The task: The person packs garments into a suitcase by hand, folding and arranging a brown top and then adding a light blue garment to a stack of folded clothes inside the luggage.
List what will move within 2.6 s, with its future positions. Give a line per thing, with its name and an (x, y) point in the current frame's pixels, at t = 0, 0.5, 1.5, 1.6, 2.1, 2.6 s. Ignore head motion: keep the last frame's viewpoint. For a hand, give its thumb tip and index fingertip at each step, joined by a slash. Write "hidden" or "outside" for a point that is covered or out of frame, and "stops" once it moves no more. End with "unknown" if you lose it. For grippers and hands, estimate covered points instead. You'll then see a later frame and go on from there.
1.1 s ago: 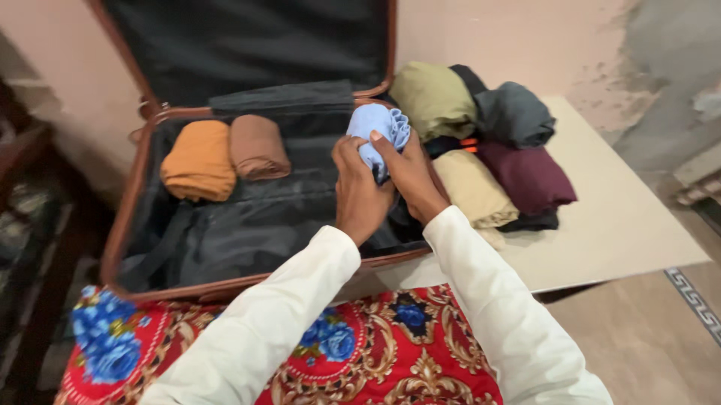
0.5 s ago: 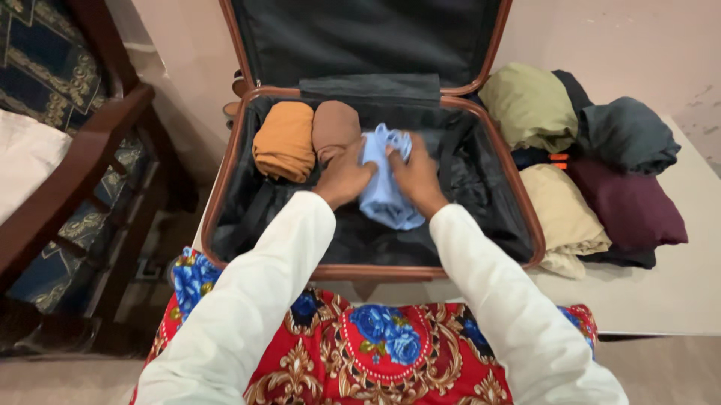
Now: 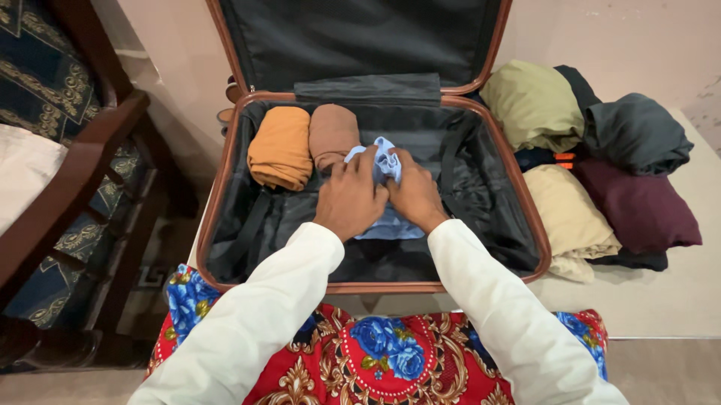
left hand: (380, 189)/(371, 146) (396, 208)/(381, 166) (391, 216)/(396, 193) (397, 212)/(397, 191) (410, 231)/(400, 185) (399, 226)/(396, 184)
right hand: (388, 181)/(392, 150) (399, 183)/(392, 153) stops

